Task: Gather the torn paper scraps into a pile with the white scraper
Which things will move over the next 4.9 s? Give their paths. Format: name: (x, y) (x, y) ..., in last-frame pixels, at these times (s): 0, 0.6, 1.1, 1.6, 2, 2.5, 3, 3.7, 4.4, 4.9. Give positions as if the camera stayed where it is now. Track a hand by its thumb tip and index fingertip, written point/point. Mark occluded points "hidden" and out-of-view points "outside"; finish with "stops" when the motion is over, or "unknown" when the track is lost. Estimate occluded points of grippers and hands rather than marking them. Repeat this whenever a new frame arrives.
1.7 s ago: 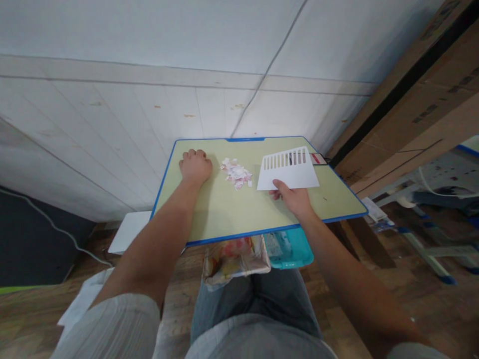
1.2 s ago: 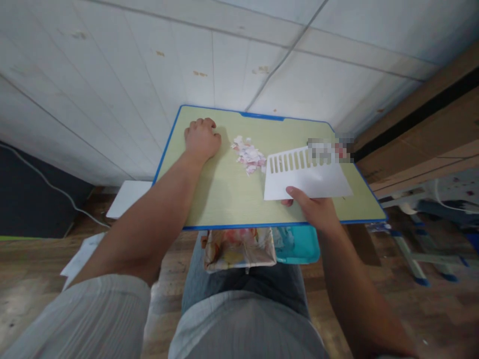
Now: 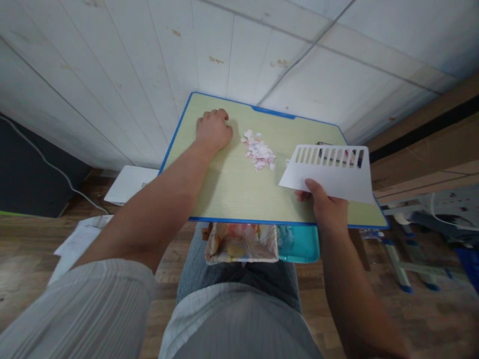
white slotted plastic scraper: (328, 173) (318, 167) (313, 177) (318, 185) (312, 188) (315, 182) (300, 142) (302, 153) (314, 154) (310, 156)
right hand: (304, 179)/(306, 188) (296, 176)/(299, 187) (291, 188)/(294, 205) (295, 197)/(300, 213) (288, 201)/(297, 216) (296, 193)/(301, 206) (277, 157)/(280, 167) (279, 166)/(282, 178) (289, 162)/(288, 173) (287, 165)/(289, 175)

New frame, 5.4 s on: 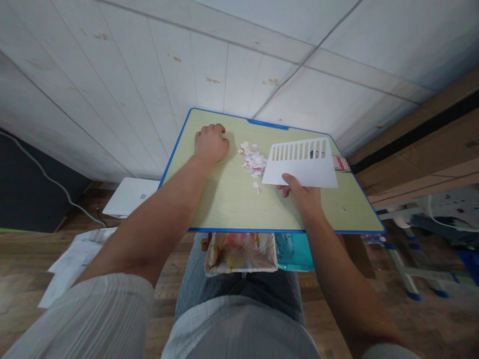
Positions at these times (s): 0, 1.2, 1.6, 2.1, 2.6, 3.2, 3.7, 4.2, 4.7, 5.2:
white slotted plastic scraper: (301, 165) (297, 174) (300, 183) (297, 173) (295, 173) (305, 183) (312, 183) (306, 180) (308, 185) (311, 191)
left hand: (221, 140)/(225, 133) (222, 140)/(225, 132) (222, 140)/(224, 132) (222, 140)/(226, 131) (222, 141)/(226, 131) (223, 142)/(227, 131) (221, 141)/(226, 133) (218, 145)/(223, 137) (217, 149)/(221, 141) (221, 144)/(224, 138)
right hand: (282, 174)/(284, 181) (277, 186)/(282, 203) (280, 195)/(286, 211) (276, 185)/(278, 200) (272, 183)/(275, 203) (280, 193)/(287, 214) (292, 193)/(293, 204) (287, 190)/(292, 212) unknown

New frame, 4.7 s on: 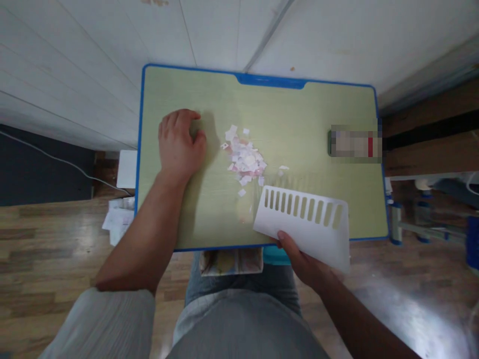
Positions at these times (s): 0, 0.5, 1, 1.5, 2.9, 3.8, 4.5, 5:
white slotted plastic scraper: (308, 200) (310, 209) (292, 219) (308, 215) (288, 216) (304, 196) (304, 187) (301, 189)
left hand: (198, 136)/(202, 122) (203, 125)/(207, 113) (207, 124)/(210, 114) (214, 117)/(212, 104) (209, 125)/(217, 113) (211, 122)/(218, 107) (209, 123)/(216, 109) (218, 118)/(217, 103)

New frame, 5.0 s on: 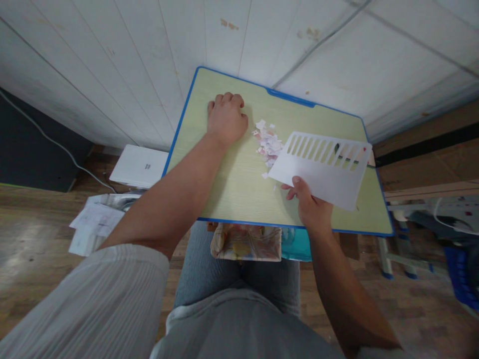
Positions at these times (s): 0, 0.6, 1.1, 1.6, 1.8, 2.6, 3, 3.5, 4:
white slotted plastic scraper: (322, 168) (331, 168) (305, 172) (306, 171) (299, 171) (290, 178) (286, 179) (279, 177) (282, 183)
left hand: (246, 115)/(245, 105) (245, 116)/(246, 106) (251, 113)/(248, 106) (253, 116)/(248, 106) (253, 115)/(248, 105) (253, 116)/(245, 105) (222, 142)/(229, 130) (213, 159)/(216, 149) (212, 160)/(214, 150)
right hand: (293, 177)/(289, 197) (298, 175)/(292, 193) (280, 186)/(285, 211) (283, 183)/(286, 207) (277, 186)/(282, 209) (269, 194)/(269, 208) (270, 199)/(269, 204) (264, 201)/(264, 199) (270, 204)/(271, 203)

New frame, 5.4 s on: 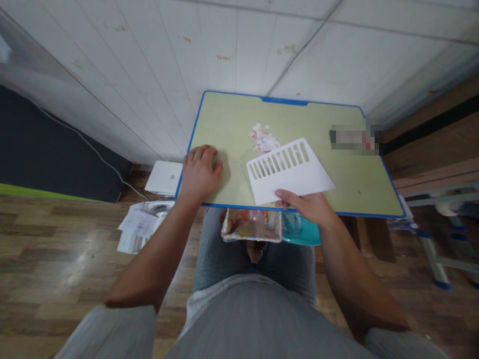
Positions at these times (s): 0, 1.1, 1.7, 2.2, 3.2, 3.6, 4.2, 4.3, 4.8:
white slotted plastic scraper: (287, 173) (296, 171) (349, 166) (348, 179) (323, 151) (334, 183) (332, 187) (339, 178) (305, 152)
small white paper scrap: hidden hidden (276, 157) (276, 157) (277, 157) (282, 177) (282, 187) stops
left hand: (218, 162)/(219, 154) (217, 161)/(219, 153) (231, 128)/(233, 118) (233, 122)/(235, 116) (236, 123)/(238, 117) (236, 122)/(238, 117) (235, 120)/(236, 116) (236, 121)/(236, 116) (237, 124)/(240, 116)
right hand: (273, 190)/(280, 201) (282, 186)/(287, 197) (323, 171)/(323, 176) (326, 182)/(320, 204) (297, 159)/(294, 177) (304, 187)/(300, 195) (307, 193)/(304, 205) (310, 185)/(307, 203) (284, 163)/(281, 180)

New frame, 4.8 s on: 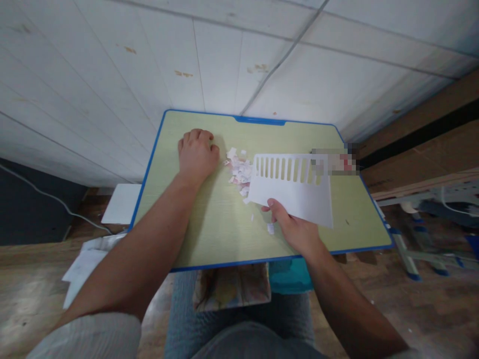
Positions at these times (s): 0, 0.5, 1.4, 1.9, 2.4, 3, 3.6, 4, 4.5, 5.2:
white slotted plastic scraper: (291, 185) (323, 212) (342, 224) (342, 214) (327, 209) (300, 225) (332, 184) (327, 174) stops
small white paper scrap: (271, 228) (272, 231) (291, 254) hidden hidden hidden hidden hidden hidden hidden
right hand: (269, 200)/(266, 217) (296, 225)/(304, 246) (316, 238)/(324, 257) (314, 223)/(314, 238) (302, 222)/(306, 239) (277, 243)/(285, 261) (307, 193)/(306, 203) (302, 180)/(302, 190) (303, 180)/(303, 190) (301, 181)/(299, 197)

